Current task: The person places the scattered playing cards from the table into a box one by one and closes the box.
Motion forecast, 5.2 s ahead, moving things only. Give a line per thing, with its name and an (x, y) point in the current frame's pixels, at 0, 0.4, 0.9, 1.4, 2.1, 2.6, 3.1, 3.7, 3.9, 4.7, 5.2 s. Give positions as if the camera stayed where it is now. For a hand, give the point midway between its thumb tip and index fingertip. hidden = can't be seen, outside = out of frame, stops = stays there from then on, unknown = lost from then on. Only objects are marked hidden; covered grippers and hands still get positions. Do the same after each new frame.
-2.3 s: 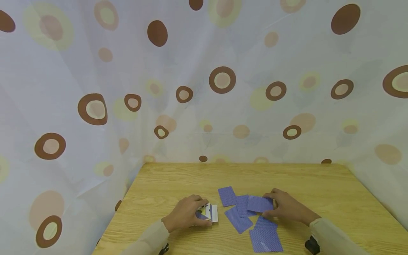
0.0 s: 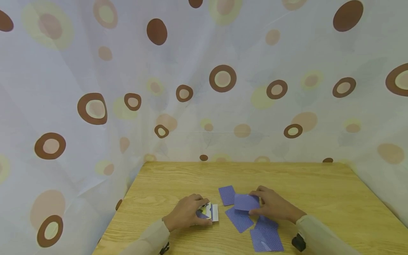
blue-backed playing card: (247, 203) (243, 202) (239, 203) (235, 205) (230, 206) (227, 209) (225, 212) stops
right hand: (251, 200) (247, 199) (243, 200) (240, 201) (235, 202) (232, 206) (230, 208) stops

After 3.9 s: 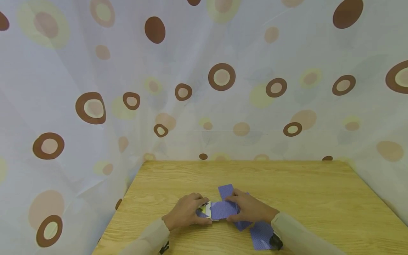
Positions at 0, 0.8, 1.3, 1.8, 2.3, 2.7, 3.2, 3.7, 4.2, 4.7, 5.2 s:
blue-backed playing card: (224, 210) (224, 209) (224, 209) (224, 211) (222, 209) (218, 211) (216, 210) (216, 211) (214, 211) (212, 211) hidden
right hand: (229, 206) (228, 205) (228, 205) (229, 206) (225, 205) (220, 207) (216, 208) (224, 207) (217, 207) stops

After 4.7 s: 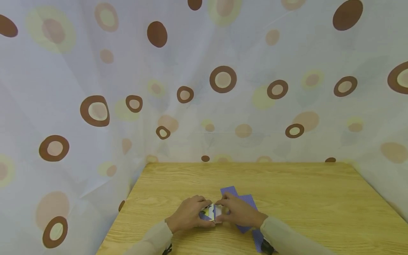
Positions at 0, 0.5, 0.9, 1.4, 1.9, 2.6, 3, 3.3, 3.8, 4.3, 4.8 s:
blue-backed playing card: (259, 243) (259, 243) (259, 243) (259, 243) (267, 241) (270, 239) (269, 232) (270, 227) (271, 227) (268, 223) (267, 219)
right hand: (219, 208) (220, 208) (231, 204) (250, 211) (265, 222) (275, 231) (274, 224) (272, 219) (274, 220) (273, 215) (272, 213)

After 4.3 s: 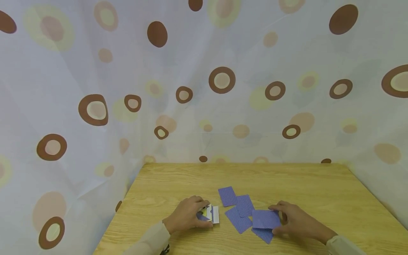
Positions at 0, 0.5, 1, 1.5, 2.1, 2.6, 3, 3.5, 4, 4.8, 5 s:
blue-backed playing card: (266, 220) (266, 216) (264, 216) (258, 213) (253, 211) (248, 207) (243, 207) (240, 208) (236, 208) (231, 208) (229, 211)
right hand: (271, 215) (269, 213) (267, 212) (263, 210) (258, 207) (252, 204) (247, 203) (245, 204) (241, 205) (236, 205) (235, 207)

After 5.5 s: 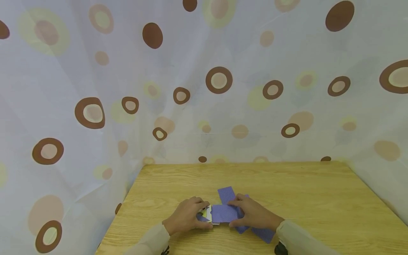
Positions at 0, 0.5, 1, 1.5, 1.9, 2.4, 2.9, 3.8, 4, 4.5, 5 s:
blue-backed playing card: (224, 214) (224, 216) (220, 216) (218, 215) (217, 215) (216, 215) (215, 215) hidden hidden hidden hidden
right hand: (231, 210) (229, 211) (224, 211) (219, 212) (224, 210) (219, 211) (219, 211) (226, 206) (233, 206) (248, 209) (262, 216)

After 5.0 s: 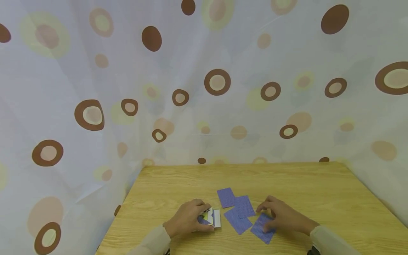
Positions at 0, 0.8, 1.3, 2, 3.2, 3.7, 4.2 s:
blue-backed playing card: (264, 229) (268, 228) (272, 225) (267, 217) (261, 213) (257, 213) (253, 212)
right hand: (261, 216) (271, 221) (271, 220) (266, 214) (264, 211) (260, 210) (256, 209)

